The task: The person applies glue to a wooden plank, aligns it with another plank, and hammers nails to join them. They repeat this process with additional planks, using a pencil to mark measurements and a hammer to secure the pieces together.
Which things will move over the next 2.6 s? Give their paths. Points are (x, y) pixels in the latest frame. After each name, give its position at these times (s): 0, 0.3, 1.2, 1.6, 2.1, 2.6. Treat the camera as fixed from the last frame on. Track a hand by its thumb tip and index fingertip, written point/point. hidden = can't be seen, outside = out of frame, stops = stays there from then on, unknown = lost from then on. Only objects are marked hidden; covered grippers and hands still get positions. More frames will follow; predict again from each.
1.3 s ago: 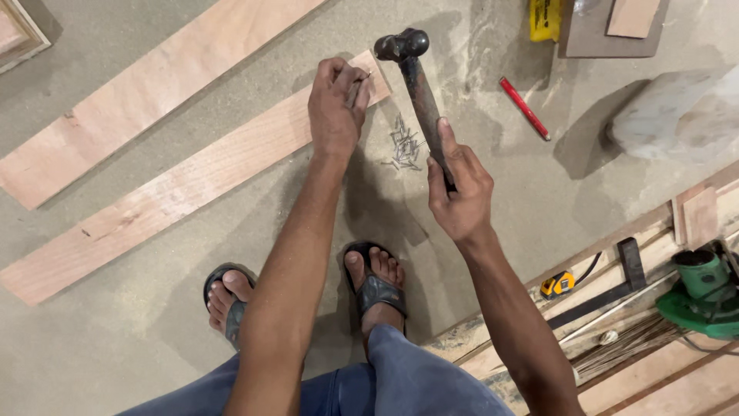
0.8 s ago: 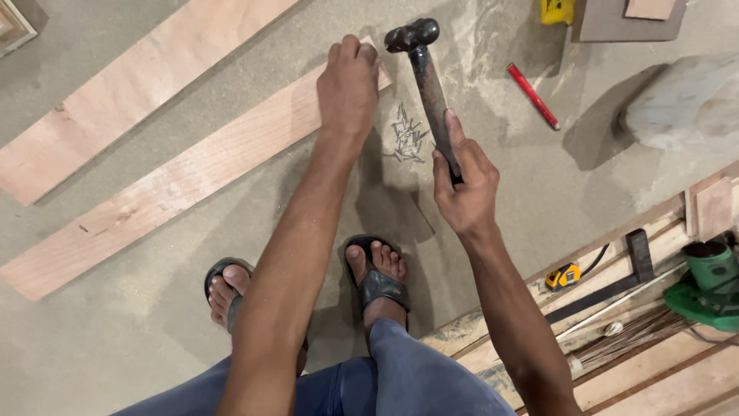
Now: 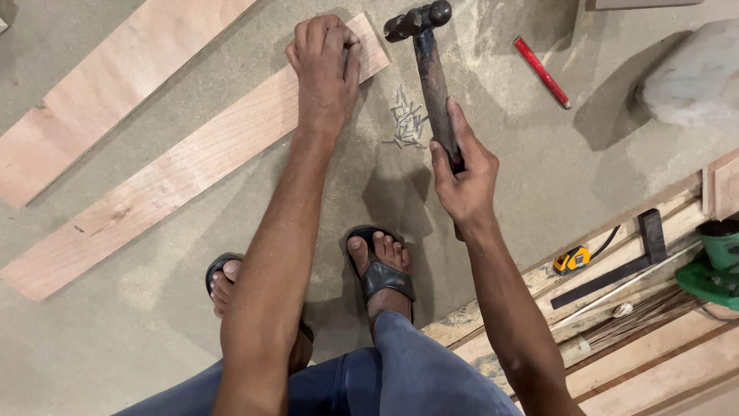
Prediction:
ball-peen hammer: (434, 88) (432, 87) (420, 85) (403, 79) (392, 80) (399, 87)
left hand: (360, 47)/(352, 41) (362, 49)/(355, 41) (364, 54)/(357, 46) (333, 76)/(332, 53) (332, 94)/(336, 66) (321, 106)/(333, 75)
right hand: (434, 143)/(453, 97) (434, 143)/(451, 96) (434, 143)/(440, 97) (423, 135)/(422, 86) (410, 133)/(409, 88) (413, 139)/(417, 94)

